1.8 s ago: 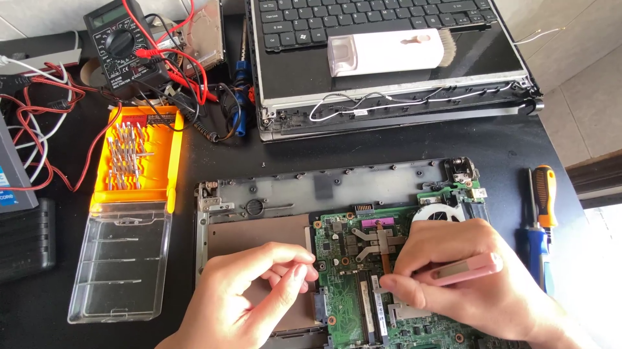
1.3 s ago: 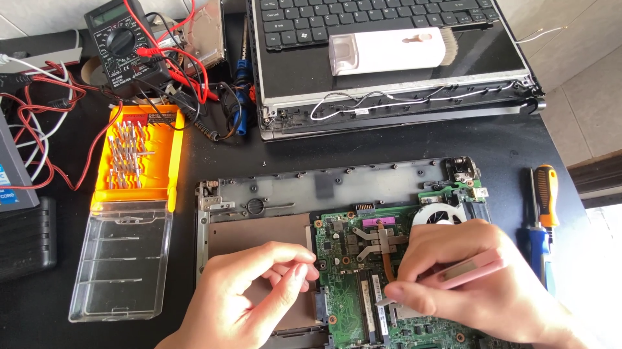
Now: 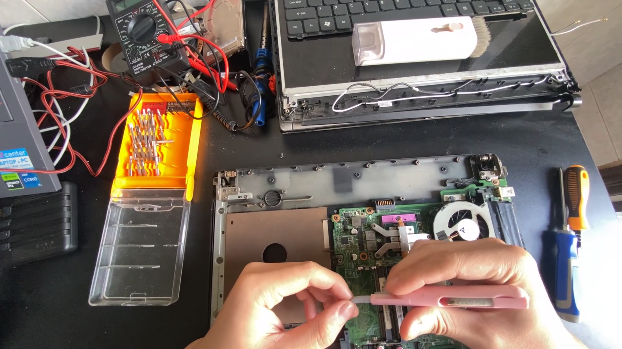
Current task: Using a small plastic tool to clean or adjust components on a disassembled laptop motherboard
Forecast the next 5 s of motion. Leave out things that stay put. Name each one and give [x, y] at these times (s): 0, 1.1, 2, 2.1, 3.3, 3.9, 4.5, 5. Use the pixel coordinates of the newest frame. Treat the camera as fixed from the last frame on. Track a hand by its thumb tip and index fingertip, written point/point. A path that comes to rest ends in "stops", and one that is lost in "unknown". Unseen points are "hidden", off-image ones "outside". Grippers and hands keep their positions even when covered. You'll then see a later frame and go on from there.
small pink cleaning brush tool: [440, 300] [429, 292] [428, 290] [427, 289] [418, 271] [415, 266] stops
left hand: [352, 313]/[348, 314] [345, 296]/[345, 298] [346, 297]/[345, 294] [347, 298]/[345, 294] [332, 286]/[335, 283] [332, 289]/[338, 283] [332, 291]/[338, 286] [331, 290]/[338, 288]
right hand: [400, 325]/[387, 293] [402, 318]/[387, 285] [411, 315]/[386, 278] [412, 313]/[388, 274] [414, 276]/[398, 265] [416, 277]/[396, 262] [412, 278]/[396, 268] [411, 280]/[396, 269]

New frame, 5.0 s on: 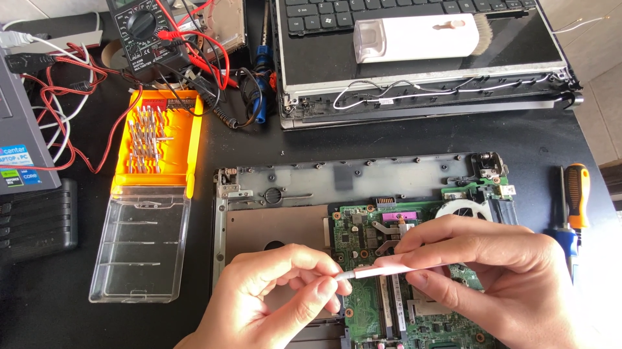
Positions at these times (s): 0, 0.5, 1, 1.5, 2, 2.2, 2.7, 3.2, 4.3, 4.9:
small pink cleaning brush tool: [414, 264] [441, 259] [477, 213] stops
right hand: [411, 277]/[396, 266] [439, 275]/[433, 239] [494, 188]/[458, 210] [470, 192]/[444, 220] [469, 191]/[446, 223] [466, 192]/[443, 224] [470, 187]/[445, 217] stops

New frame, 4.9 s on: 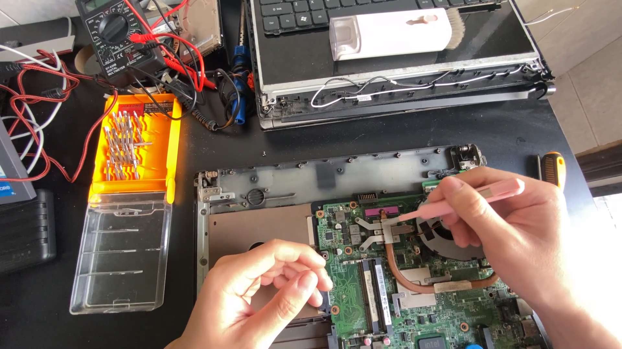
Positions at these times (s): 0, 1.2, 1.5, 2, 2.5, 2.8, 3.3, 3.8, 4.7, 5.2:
small pink cleaning brush tool: [455, 206] [435, 215] [441, 214] [434, 228] [436, 230] [441, 224] [451, 219] [462, 211] [472, 205] [473, 203]
right hand: [447, 180]/[428, 209] [422, 204]/[413, 209] [431, 199]/[421, 209] [419, 212]/[412, 225] [421, 212]/[413, 229] [431, 206]/[419, 218] [438, 199]/[424, 211] [452, 182]/[440, 216] [466, 174]/[451, 211] [469, 173]/[452, 211]

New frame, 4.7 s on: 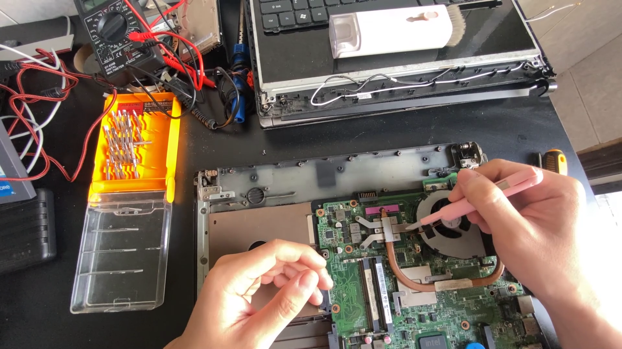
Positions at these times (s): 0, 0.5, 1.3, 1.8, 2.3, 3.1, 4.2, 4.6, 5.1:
right hand: [467, 172]/[452, 209] [470, 171]/[453, 209] [464, 173]/[451, 212] [459, 175]/[444, 212] [460, 175]/[446, 212] [459, 174]/[444, 208] [455, 178]/[440, 210] [453, 182]/[441, 217] [453, 180]/[441, 216]

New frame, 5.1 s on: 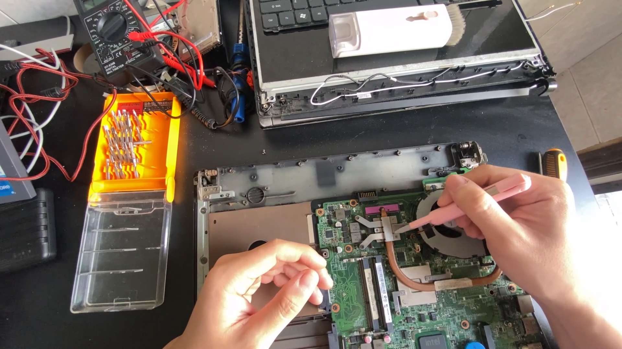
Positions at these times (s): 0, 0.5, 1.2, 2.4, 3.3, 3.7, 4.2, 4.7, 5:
small pink cleaning brush tool: [464, 206] [464, 205] [463, 204] [476, 199] [473, 200] [470, 200] [466, 208] stops
right hand: [453, 180]/[440, 215] [455, 176]/[442, 212] [455, 176]/[440, 210] [468, 167]/[447, 207] [465, 174]/[447, 205] [462, 168]/[444, 203] [455, 178]/[436, 218] [454, 182]/[438, 215] [451, 180]/[438, 211]

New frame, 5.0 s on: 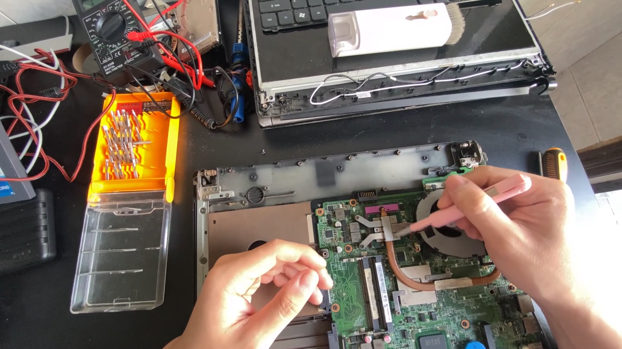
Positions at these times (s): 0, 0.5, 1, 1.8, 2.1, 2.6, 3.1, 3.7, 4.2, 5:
small pink cleaning brush tool: [463, 208] [454, 216] [437, 227] [422, 224] [420, 227] [418, 223] [420, 232] [423, 228] [409, 222] [403, 225]
right hand: [451, 180]/[438, 210] [441, 193]/[426, 214] [419, 211]/[412, 230] [409, 216]/[404, 221] [407, 218]/[399, 224] [406, 218]/[400, 224] [406, 222]/[400, 234] [408, 217]/[402, 225] [399, 219]/[390, 215] [397, 222]/[382, 218]

